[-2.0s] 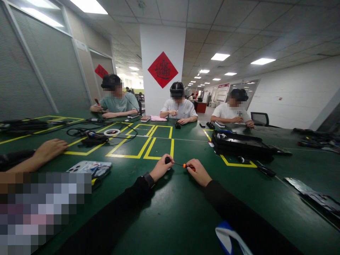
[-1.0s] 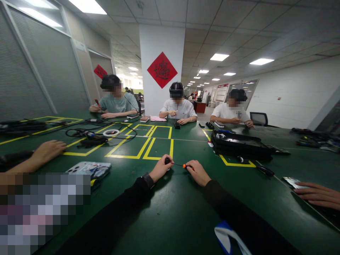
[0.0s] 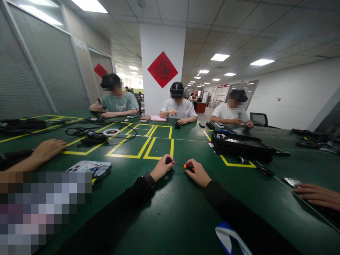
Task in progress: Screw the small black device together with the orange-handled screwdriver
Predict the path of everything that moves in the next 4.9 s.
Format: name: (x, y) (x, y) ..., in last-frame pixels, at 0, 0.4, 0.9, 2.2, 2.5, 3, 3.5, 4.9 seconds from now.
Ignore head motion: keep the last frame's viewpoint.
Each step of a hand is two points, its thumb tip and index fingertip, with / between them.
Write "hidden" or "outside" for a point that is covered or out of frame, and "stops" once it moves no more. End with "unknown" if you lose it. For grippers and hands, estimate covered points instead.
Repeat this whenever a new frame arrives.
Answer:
orange-handled screwdriver: (186, 167) (186, 167) (186, 167) (188, 166) (189, 166) (189, 168) (188, 169) (200, 163)
small black device: (168, 161) (168, 161) (168, 161) (168, 161) (168, 161) (170, 162) (177, 167) (197, 156)
left hand: (174, 163)/(173, 161) (173, 164)/(173, 161) (174, 163)/(173, 161) (174, 164)/(173, 161) (175, 163)/(173, 161) (175, 165)/(175, 163) (178, 172)/(181, 167) (185, 170)/(182, 167)
right hand: (188, 170)/(186, 165) (188, 169)/(187, 167) (187, 169)/(185, 165) (189, 169)/(188, 166) (190, 168)/(189, 166) (190, 170)/(191, 169) (188, 171)/(188, 168) (196, 158)/(199, 153)

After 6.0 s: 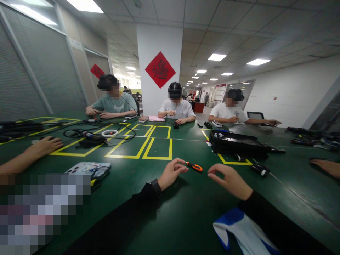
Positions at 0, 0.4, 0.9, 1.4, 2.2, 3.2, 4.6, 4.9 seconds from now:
orange-handled screwdriver: (194, 166) (194, 166) (194, 166) (194, 166) (194, 166) (194, 166) (194, 178) (202, 195)
small black device: (260, 169) (260, 169) (255, 165) (256, 167) (255, 168) (254, 168) (230, 172) (194, 163)
left hand: (185, 168)/(185, 164) (187, 170)/(187, 163) (191, 164)/(191, 156) (189, 169)/(189, 162) unknown
right hand: (214, 174)/(212, 171) (187, 169)/(188, 169) (255, 164)/(254, 163) (256, 165)/(255, 164) (251, 168)/(253, 166) (252, 170)/(251, 166) (229, 175)/(225, 167) (191, 168)/(189, 161)

